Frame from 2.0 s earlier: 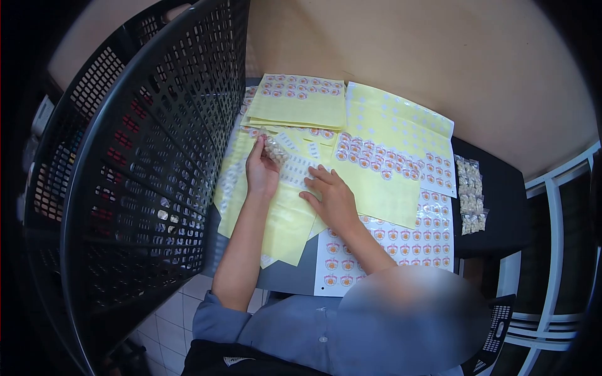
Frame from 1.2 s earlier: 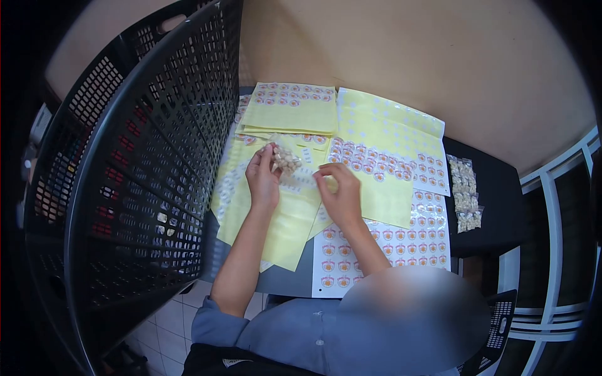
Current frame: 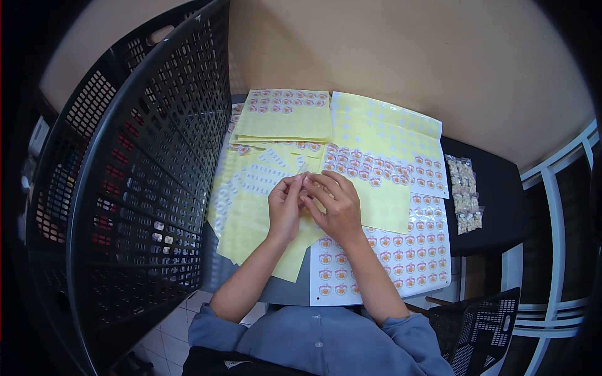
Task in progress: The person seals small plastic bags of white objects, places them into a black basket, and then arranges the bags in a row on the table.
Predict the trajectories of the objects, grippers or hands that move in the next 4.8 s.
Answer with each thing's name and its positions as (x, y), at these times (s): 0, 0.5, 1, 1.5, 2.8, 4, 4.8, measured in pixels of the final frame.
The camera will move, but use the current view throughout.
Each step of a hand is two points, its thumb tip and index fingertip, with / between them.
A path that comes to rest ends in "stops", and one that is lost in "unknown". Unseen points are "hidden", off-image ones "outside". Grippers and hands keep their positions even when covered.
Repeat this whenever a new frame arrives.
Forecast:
small clear bag of white pieces: (304, 191) (319, 189) (454, 189) (493, 188) (476, 169) stops
left hand: (298, 178)/(305, 177) (313, 185)/(300, 164) (333, 207)/(333, 188) (341, 219)/(344, 206) (306, 299)/(307, 299) (212, 320)/(217, 299) (232, 307)/(230, 292)
right hand: (310, 196)/(311, 185) (327, 182)/(334, 164) (463, 184)/(466, 184) (493, 191)/(498, 186) (504, 14)/(500, 4) (164, 242)/(152, 230) unknown

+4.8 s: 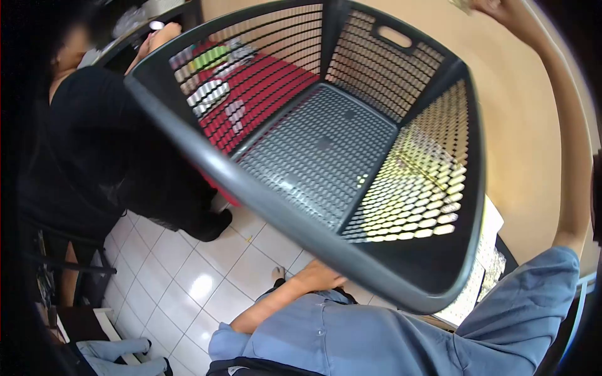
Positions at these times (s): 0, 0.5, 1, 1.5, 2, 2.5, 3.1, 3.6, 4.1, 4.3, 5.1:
small clear bag of white pieces: (461, 5) (456, 240) (464, 235) (469, 233) (466, 232) (463, 230) (467, 204) (416, 179) (415, 184) stops
left hand: (352, 273)/(362, 260) (456, 238)/(458, 226) (470, 233)/(470, 229) (478, 232)/(479, 228) (475, 228)/(476, 225) (469, 223)/(469, 222) (465, 194)/(465, 195) (406, 163)/(414, 165) (406, 169)/(413, 171) stops
right hand: (472, 7)/outside (464, 245)/(469, 233) (473, 235)/(473, 232) (481, 234)/(482, 231) (480, 231)/(480, 229) (478, 229)/(479, 228) (481, 207)/(482, 202) (437, 214)/(443, 205) (425, 229)/(429, 223) stops

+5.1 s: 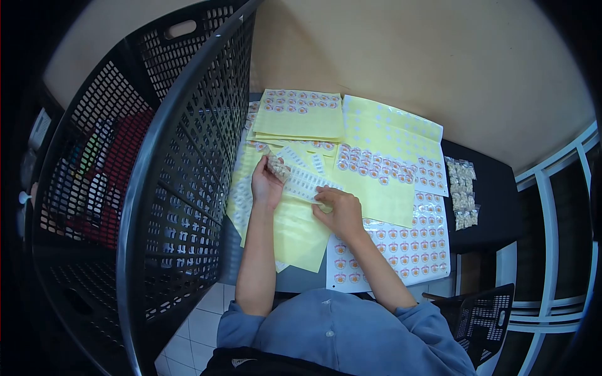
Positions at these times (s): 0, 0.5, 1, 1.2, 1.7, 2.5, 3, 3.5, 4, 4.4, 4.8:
small clear bag of white pieces: (278, 168) (288, 170) (289, 172) (290, 172) (291, 173) (302, 205) (313, 175) (334, 175) (336, 174) (340, 179) (351, 187)
small white label sticker: hidden hidden hidden hidden hidden (312, 199) (355, 168) (339, 173) (334, 177) (342, 172) (346, 185)
left hand: (262, 156)/(271, 153) (273, 156)/(281, 154) (276, 158)/(283, 157) (274, 158)/(282, 156) (278, 159)/(283, 158) (309, 212)/(306, 196) (322, 187)/(308, 160) (340, 184)/(332, 170) (341, 183)/(337, 170) (344, 187)/(339, 170) (350, 197)/(345, 176)
right hand: (318, 207)/(319, 199) (318, 207)/(320, 198) (319, 206)/(320, 199) (317, 209)/(320, 200) (317, 209)/(319, 202) (317, 208)/(319, 204) (353, 176)/(356, 173) (343, 182)/(348, 178) (339, 183)/(345, 176) (337, 195)/(344, 177) (351, 210)/(360, 185)

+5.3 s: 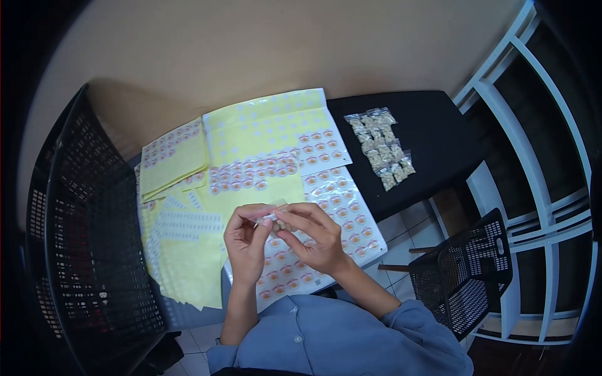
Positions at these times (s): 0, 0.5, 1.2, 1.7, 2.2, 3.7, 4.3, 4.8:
small clear bag of white pieces: (274, 219) (420, 124) (397, 130) hidden hidden hidden (389, 134) (389, 134)
small clear bag of white pieces: hidden hidden hidden (119, 325) (119, 325) hidden (200, 272) (198, 264)
small white label sticker: (268, 218) (415, 122) hidden hidden hidden hidden hidden hidden
left hand: (270, 221)/(266, 210) (235, 237)/(223, 222) (203, 303)/(190, 305) (188, 335)/(176, 335) (168, 356)/(159, 354) (203, 349)/(203, 336) (209, 270)/(195, 243) (207, 266)/(194, 254)
right hand: (282, 233)/(278, 211) (417, 131)/(428, 120) (402, 127)/(404, 117) (103, 157)/(84, 145) unknown

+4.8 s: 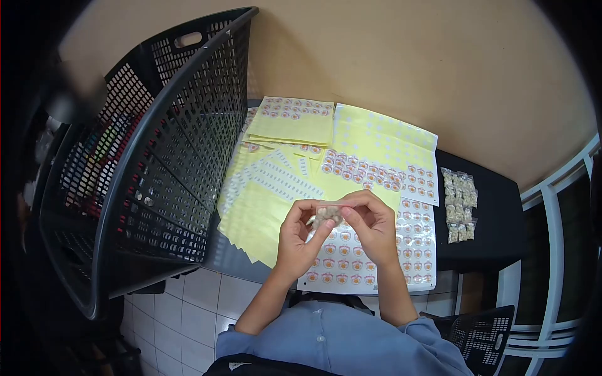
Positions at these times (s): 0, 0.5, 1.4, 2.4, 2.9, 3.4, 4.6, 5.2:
small clear bag of white pieces: (327, 215) (321, 222) (292, 232) (263, 235) (265, 231) (259, 233) (254, 242) hidden
left hand: (332, 222)/(324, 206) (324, 219)/(322, 213) (277, 223)/(286, 223) (245, 229)/(255, 228) (244, 228)/(253, 227) (239, 230)/(247, 228) (239, 232)/(248, 232) (287, 223)/(277, 206)
right hand: (340, 215)/(341, 204) (330, 218)/(332, 214) (303, 224)/(303, 220) (288, 206)/(292, 196) (289, 204)/(293, 196) (287, 206)/(290, 197) (294, 200)/(295, 193) (296, 195)/(304, 174)

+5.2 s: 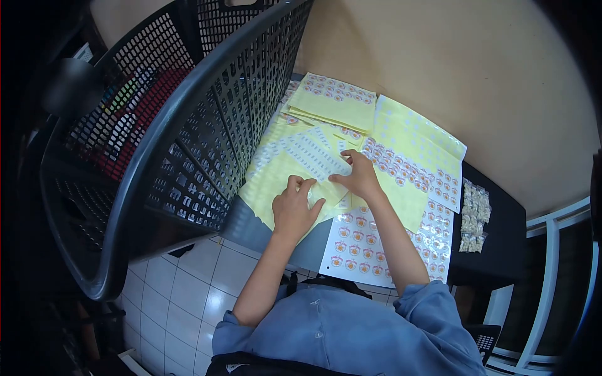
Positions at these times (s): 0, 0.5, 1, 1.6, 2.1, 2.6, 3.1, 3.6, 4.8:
small clear bag of white pieces: hidden hidden (309, 192) (302, 209) (324, 211) (355, 186) (366, 190) (366, 190) (469, 223)
yellow sheet of small white labels: (306, 183) (313, 173) (317, 170) (304, 176) stops
small white label sticker: hidden hidden (326, 180) (324, 172) (344, 181) (365, 185) (377, 186) (374, 184) (470, 220)
left hand: (321, 203)/(314, 184) (320, 186)/(315, 178) (320, 185)/(317, 182) (310, 174)/(316, 171) (340, 179)/(344, 183) (362, 193)/(354, 166) (372, 200)/(369, 179) (373, 200)/(372, 179) (468, 228)/(467, 207)
right hand: (333, 176)/(344, 157) (333, 178)/(331, 169) (333, 179)/(332, 169) (333, 177)/(330, 169) (350, 186)/(351, 183) (367, 192)/(386, 181) (381, 191)/(380, 189) (377, 191)/(376, 189) (475, 226)/(476, 216)

